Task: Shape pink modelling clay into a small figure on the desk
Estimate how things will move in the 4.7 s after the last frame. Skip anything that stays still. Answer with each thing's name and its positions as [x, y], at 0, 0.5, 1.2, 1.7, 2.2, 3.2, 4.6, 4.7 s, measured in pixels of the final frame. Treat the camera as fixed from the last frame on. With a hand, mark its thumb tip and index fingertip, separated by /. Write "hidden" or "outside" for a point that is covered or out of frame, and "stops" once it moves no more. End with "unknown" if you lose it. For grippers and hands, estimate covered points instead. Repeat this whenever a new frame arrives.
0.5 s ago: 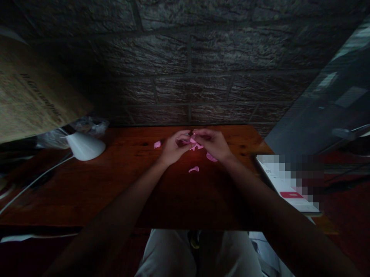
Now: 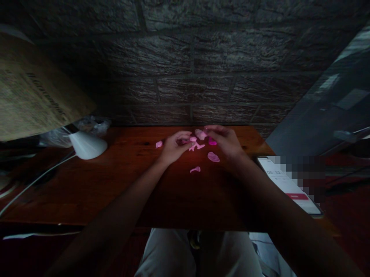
small pink clay lump: [202, 136] [203, 141] [202, 142] [201, 144] [198, 146] stops
left hand: [194, 144]/[192, 137] [191, 143]/[191, 138] [189, 145]/[190, 135] [189, 146]/[192, 139] [188, 146]/[192, 139] [188, 145]/[188, 132] [185, 137]/[184, 129] [182, 134]/[183, 128]
right hand: [204, 131]/[203, 129] [204, 139]/[203, 137] [202, 140]/[202, 138] [202, 143]/[201, 142] [200, 146]/[199, 144] [196, 156]/[194, 153] [196, 173]/[192, 174] [195, 171]/[192, 173]

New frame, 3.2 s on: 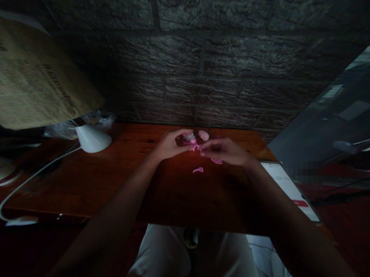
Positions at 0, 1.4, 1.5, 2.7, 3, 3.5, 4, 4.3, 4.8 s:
left hand: [193, 145]/[193, 132] [190, 137]/[190, 129] [188, 134]/[189, 128] [195, 151]/[195, 128] [191, 147]/[192, 130] [192, 149]/[194, 131] [187, 130]/[185, 122] [201, 142]/[198, 148] [216, 161]/[210, 165]
right hand: [201, 156]/[198, 153] [199, 173]/[194, 174] [199, 171]/[195, 173] [198, 172]/[197, 173] [210, 143]/[208, 145] [203, 156]/[200, 156] [204, 148]/[202, 147] [219, 139]/[217, 140] [217, 160]/[220, 161]

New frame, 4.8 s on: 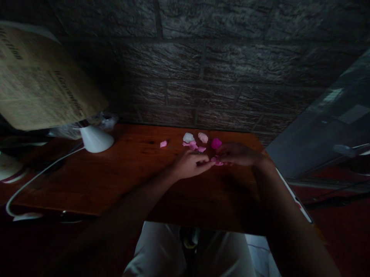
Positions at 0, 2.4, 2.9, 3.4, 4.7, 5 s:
flat oval pink clay piece: [217, 161] hidden [192, 176] [191, 157] [195, 148] [193, 149]
left hand: [214, 163]/[208, 167] [150, 130]/[154, 131] [151, 136]/[152, 130] [177, 139]/[181, 142] [193, 149]/[188, 161] [193, 149]/[187, 160]

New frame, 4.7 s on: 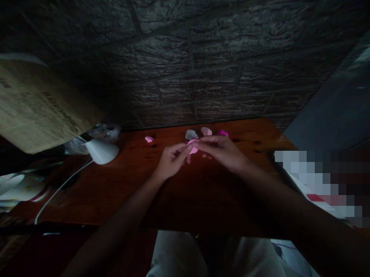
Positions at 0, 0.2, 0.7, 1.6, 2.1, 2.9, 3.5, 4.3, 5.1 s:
left hand: [193, 147]/[189, 161] [192, 147]/[189, 161] [191, 146]/[190, 151] [194, 149]/[192, 154] [196, 152]/[193, 156] [193, 150]/[191, 155] [194, 151]/[192, 155] [191, 146]/[192, 153] [196, 154]/[196, 152]
right hand: [193, 145]/[190, 148] [193, 146]/[190, 149] [193, 143]/[193, 148] [194, 145]/[193, 146] [192, 149]/[192, 152] [193, 146]/[192, 149] [191, 148]/[192, 150] [197, 142]/[192, 140] [192, 147]/[191, 147]

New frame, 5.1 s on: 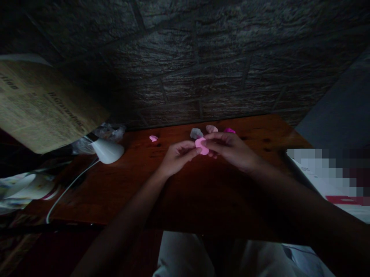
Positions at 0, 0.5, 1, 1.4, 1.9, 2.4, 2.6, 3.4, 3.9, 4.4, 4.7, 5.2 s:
left hand: [203, 151]/[202, 150] [200, 147]/[200, 147] [198, 145]/[199, 144] [200, 146]/[200, 148] [199, 144]/[199, 146] [197, 144]/[197, 146] [197, 143]/[196, 146] [197, 145]/[197, 147] [200, 146]/[197, 149] [201, 147]/[199, 150] [199, 144]/[197, 149] [198, 143]/[197, 148]
right hand: [200, 143]/[198, 144] [200, 146]/[200, 147] [197, 147]/[197, 150] [198, 146]/[195, 148] [199, 142]/[196, 146] [199, 144]/[198, 149] [201, 147]/[199, 148] [199, 145]/[198, 148] [200, 144]/[198, 137] [200, 144]/[197, 140] [202, 142]/[198, 139] [204, 143]/[200, 136]

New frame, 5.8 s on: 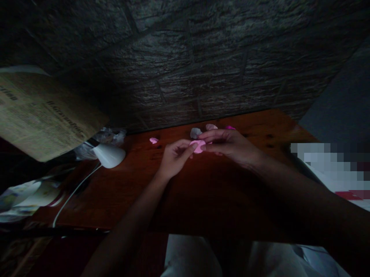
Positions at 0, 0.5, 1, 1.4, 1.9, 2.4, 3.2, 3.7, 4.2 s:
right hand: [201, 150]/[197, 140] [200, 149]/[195, 145] [200, 150]/[197, 149] [199, 151]/[198, 152] [198, 149]/[199, 155] [199, 149]/[199, 153] stops

